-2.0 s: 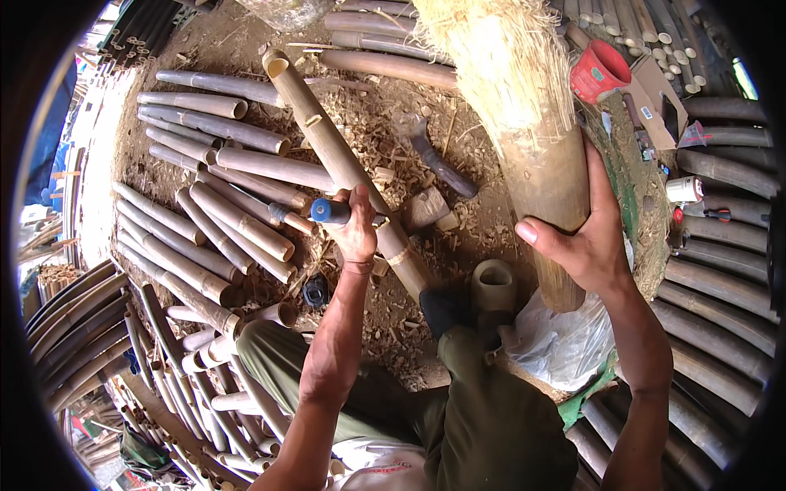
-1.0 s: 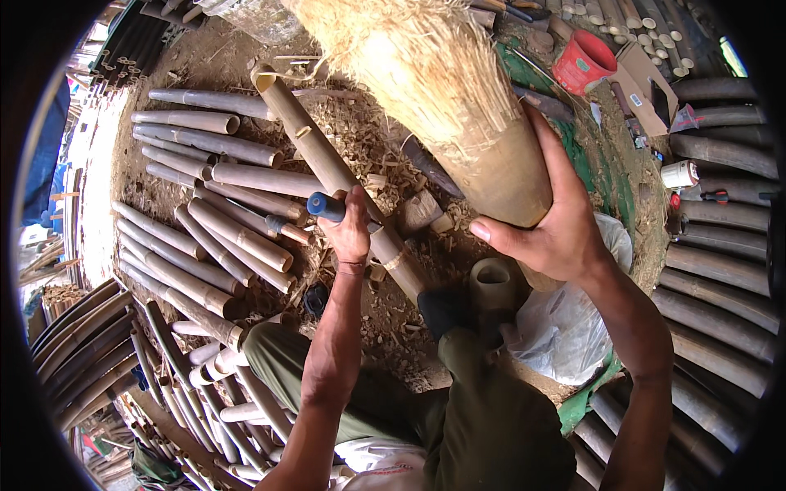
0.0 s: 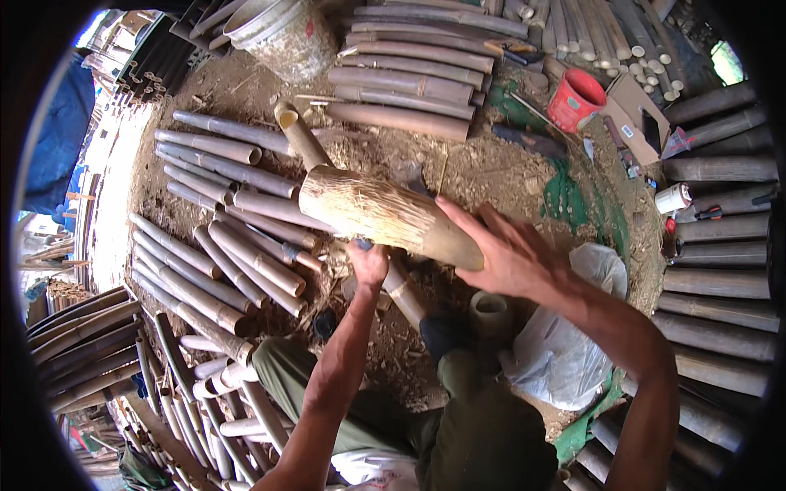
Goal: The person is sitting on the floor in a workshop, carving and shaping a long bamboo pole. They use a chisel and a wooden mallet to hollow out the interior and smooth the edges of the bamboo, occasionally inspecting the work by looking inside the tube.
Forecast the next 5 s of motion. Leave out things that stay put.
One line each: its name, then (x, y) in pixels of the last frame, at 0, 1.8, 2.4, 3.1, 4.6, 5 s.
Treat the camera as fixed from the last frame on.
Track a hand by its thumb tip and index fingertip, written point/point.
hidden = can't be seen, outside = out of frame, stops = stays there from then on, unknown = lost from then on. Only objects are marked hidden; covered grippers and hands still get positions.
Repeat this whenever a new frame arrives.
frayed wooden mallet: (391, 217) (503, 204) (497, 207) stops
blue-handled chisel: (364, 245) (385, 331) (384, 362) stops
dark-handled carving knife: (415, 180) (415, 180) (417, 235) (363, 267) (370, 283) (362, 283)
left hand: (379, 229)/(376, 225) (397, 340)/(392, 330) (423, 327)/(425, 322) (424, 312)/(435, 321) (427, 324)/(432, 311) (422, 321)/(431, 308)
right hand: (469, 272)/(444, 200) (484, 227)/(490, 191) (435, 229)/(439, 207) (410, 281)/(413, 285) (411, 294)/(407, 275) (400, 289)/(395, 267)

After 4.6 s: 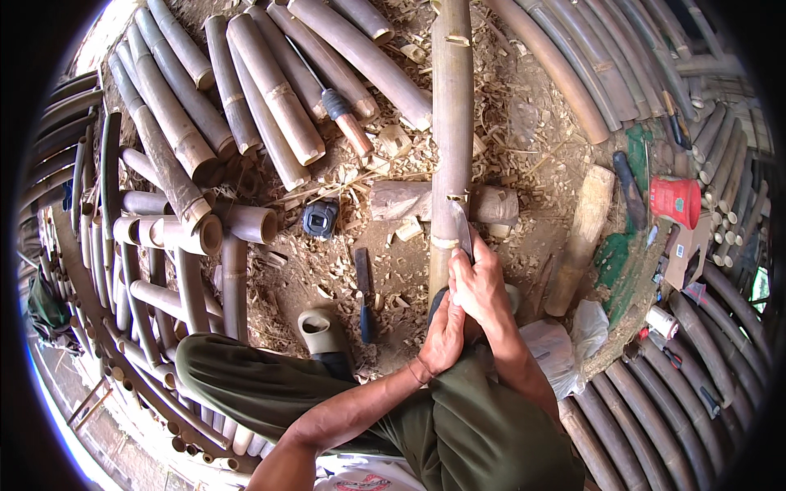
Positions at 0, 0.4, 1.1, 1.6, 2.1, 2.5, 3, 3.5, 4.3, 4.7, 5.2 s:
dark-handled carving knife: (464, 245) (460, 245) (503, 224) (507, 222) (496, 225) (503, 212) (469, 241) (464, 236) (406, 259) (404, 244) (411, 245)
left hand: (457, 299)/(459, 279) (452, 291)/(457, 273) (463, 282)/(427, 253) (462, 280)/(425, 269) (461, 281)/(427, 269) (461, 281)/(429, 271) (472, 307)/(475, 304) (474, 306)/(470, 301) (373, 295)/(369, 265) (372, 277)/(367, 248) (369, 264)/(366, 243)
right hand: (455, 251)/(458, 224) (450, 241)/(455, 209) (495, 223)/(500, 220) (493, 222)/(498, 214) (491, 227)/(495, 220) (479, 211)/(487, 209) (462, 238)/(464, 220) (456, 232)/(458, 222) (429, 220)/(395, 249) (426, 211)/(394, 237) (439, 219)/(405, 230)

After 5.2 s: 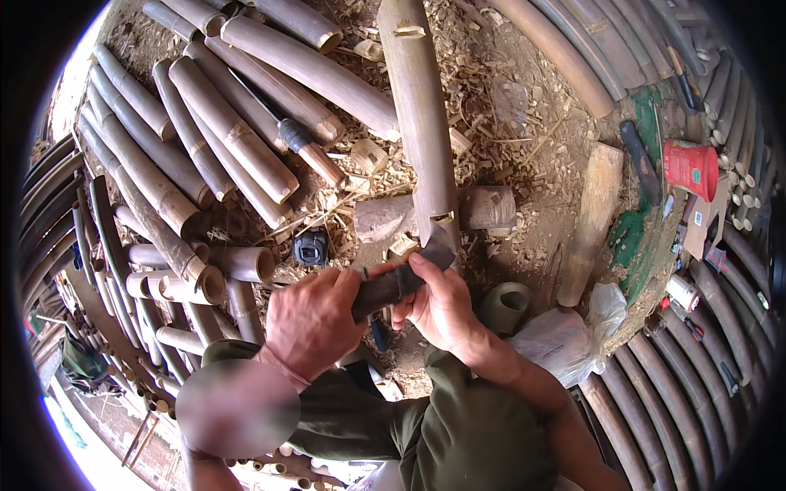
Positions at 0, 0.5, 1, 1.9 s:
dark-handled carving knife: (395, 282) (402, 258) (508, 243) (515, 212)
left hand: (356, 310)/(348, 292) (372, 288)/(359, 270) (463, 285)/(424, 261) (463, 275)/(428, 259)
right hand: (422, 250)/(387, 267) (436, 232)/(406, 246) (507, 250)/(509, 233) (514, 211)/(525, 198)

